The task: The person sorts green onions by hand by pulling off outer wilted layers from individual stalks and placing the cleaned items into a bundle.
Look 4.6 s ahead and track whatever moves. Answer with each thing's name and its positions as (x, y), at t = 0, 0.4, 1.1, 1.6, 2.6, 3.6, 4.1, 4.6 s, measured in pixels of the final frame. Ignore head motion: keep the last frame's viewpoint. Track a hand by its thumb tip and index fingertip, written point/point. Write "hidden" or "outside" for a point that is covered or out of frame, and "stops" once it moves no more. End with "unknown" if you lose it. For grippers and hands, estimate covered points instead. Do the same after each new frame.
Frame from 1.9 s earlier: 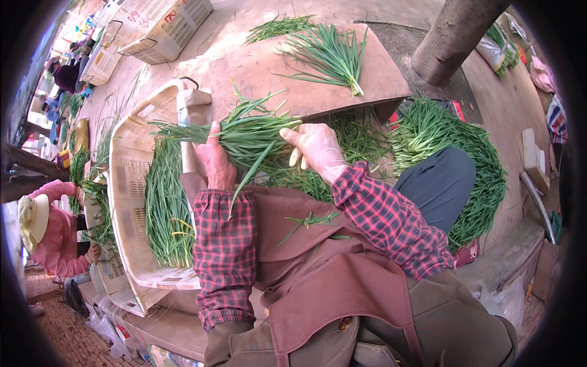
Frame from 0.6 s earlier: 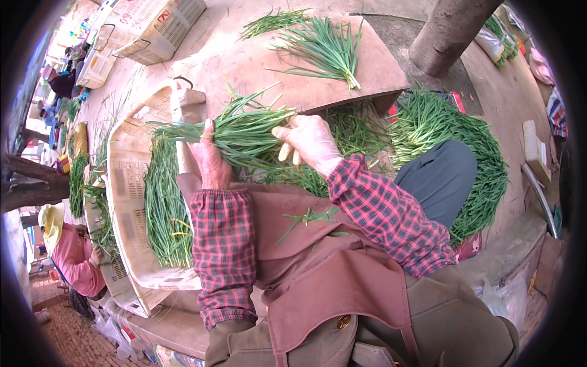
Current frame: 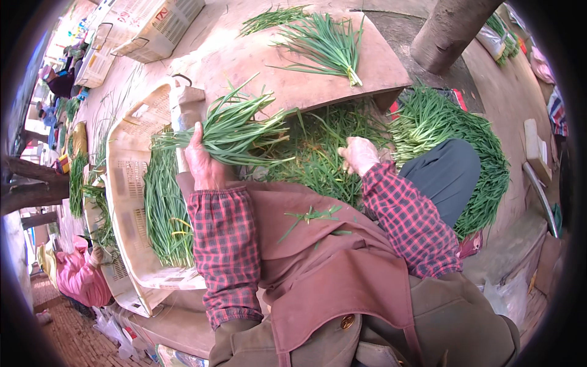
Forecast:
left hand: (196, 123)/(207, 117) (200, 121)/(210, 117) (197, 119)/(209, 113) (191, 121)/(206, 113) (204, 116)/(216, 109) (202, 120)/(215, 112) (195, 125)/(206, 116) (195, 123)/(206, 116)
right hand: (338, 141)/(340, 147) (278, 131)/(282, 116) (283, 135)/(276, 124) (322, 129)/(322, 122) (286, 134)/(279, 131) (273, 117)/(263, 123) (329, 134)/(332, 139) (304, 126)/(295, 129)

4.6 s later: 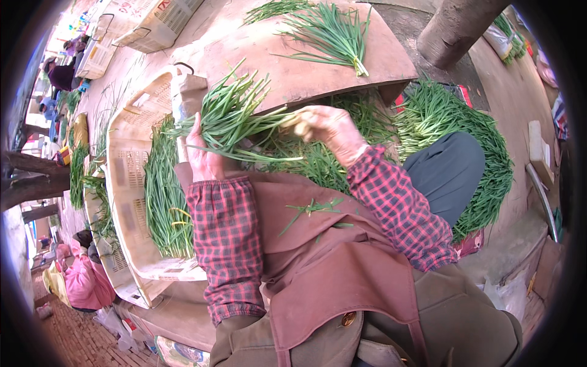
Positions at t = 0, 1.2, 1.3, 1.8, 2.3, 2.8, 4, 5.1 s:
bunch of green onions: (223, 121) (234, 123) (234, 121) (239, 122) (240, 122) (241, 123) (246, 122) (228, 119)
left hand: (195, 114)/(206, 107) (200, 106)/(202, 104) (201, 106)/(201, 104) (208, 103)/(202, 103) (213, 103)/(205, 101) (215, 103)/(208, 100) (220, 99)/(218, 98) (187, 113)/(194, 110)
right hand: (307, 117)/(298, 119) (291, 136)/(286, 118) (295, 128)/(291, 110) (289, 130)/(294, 121) (282, 130)/(295, 128) (285, 129)/(293, 129) (281, 119)/(287, 117) (364, 132)/(359, 135)

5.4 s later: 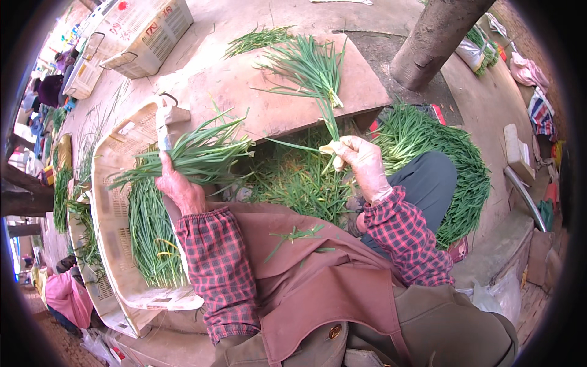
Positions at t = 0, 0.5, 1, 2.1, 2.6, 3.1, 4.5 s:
bunch of green onions: (197, 156) (212, 157) (224, 160) (212, 163) (209, 160) stops
single green onion stalk: (330, 136) (284, 90) (297, 100) stops
left hand: (161, 151)/(168, 146) (177, 142)/(175, 137) (197, 137)/(195, 133) (175, 143)/(182, 140) (173, 146)/(181, 142) (173, 148)/(180, 144) (177, 149)/(188, 140)
right hand: (336, 143)/(331, 146) (294, 102)/(292, 92) (249, 127)/(241, 123) (309, 148)/(308, 143) (297, 147)/(292, 149) (291, 147)/(284, 151) (268, 141)/(258, 147)

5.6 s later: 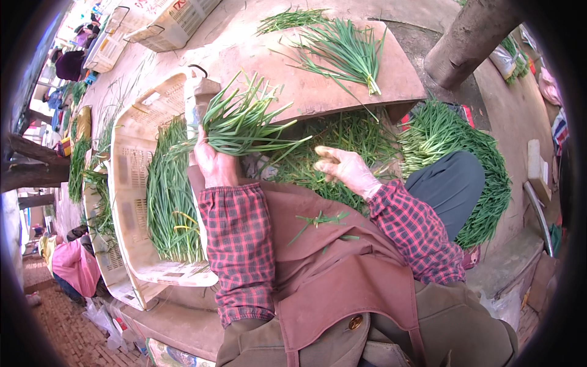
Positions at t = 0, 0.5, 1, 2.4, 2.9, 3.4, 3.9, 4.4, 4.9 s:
bunch of green onions: (231, 128) (233, 129) (234, 130) (290, 108) (345, 107) (312, 132) (305, 137) (285, 141) (281, 132)
left hand: (200, 126)/(211, 113) (199, 126)/(212, 113) (200, 127)/(212, 115) (315, 111)/(309, 108) (303, 122)/(237, 100) (325, 177)/(322, 167) (314, 177)/(317, 164) (309, 169)/(307, 157) (312, 169)/(308, 156)
right hand: (318, 167)/(318, 158) (296, 153)/(288, 152) (343, 145)/(342, 140) (313, 168)/(305, 133) (346, 122)/(337, 116) (307, 141)/(300, 133) (308, 150)/(301, 146) (328, 123)/(327, 108) (300, 111)/(303, 113)

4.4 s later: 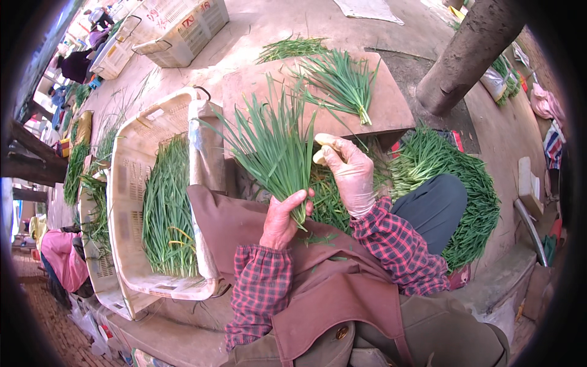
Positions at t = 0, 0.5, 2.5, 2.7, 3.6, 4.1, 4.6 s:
bunch of green onions: (283, 165) (279, 156) (271, 158) (271, 157) (260, 158) stops
left hand: (304, 192)/(302, 181) (306, 192)/(303, 180) (295, 185)/(295, 178) stops
right hand: (322, 151)/(322, 137) (298, 138)/(301, 140) (302, 144)/(298, 140) (311, 144)/(305, 143) (312, 151)/(310, 146) (303, 139)/(298, 135) (337, 153)/(331, 140)

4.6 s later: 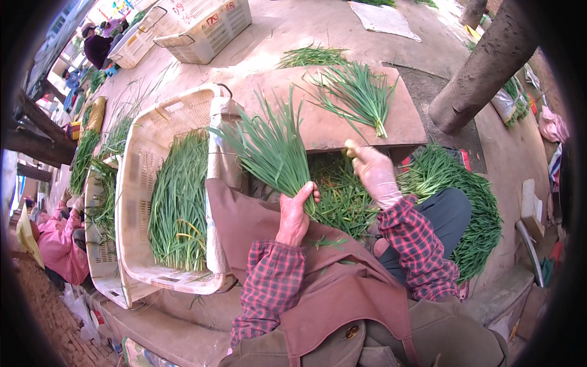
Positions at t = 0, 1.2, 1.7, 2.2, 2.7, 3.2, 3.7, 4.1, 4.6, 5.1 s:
bunch of green onions: (280, 158) (276, 165) (270, 165) (270, 166) (268, 168) (274, 166) (271, 167) (296, 158) (314, 156) (302, 190)
single green onion stalk: (347, 119) (347, 119) (347, 119) (334, 115) (325, 118) (316, 174) hidden hidden hidden hidden
left hand: (309, 186)/(308, 181) (300, 182)/(301, 179) (297, 184)/(296, 178) (305, 188)/(301, 181) (306, 185)/(303, 180) (306, 183)/(301, 177) (302, 185)/(296, 178) (316, 191)/(308, 177) (332, 198)/(319, 176) (318, 233)/(318, 221)
right hand: (352, 161)/(348, 148) (343, 170)/(343, 169) (324, 182)/(324, 179) (341, 123)/(345, 119) (337, 130)/(337, 133) (324, 183)/(320, 184) (328, 199)/(327, 195) (316, 188)/(325, 160) (319, 182)/(319, 168) (319, 203)/(315, 186)

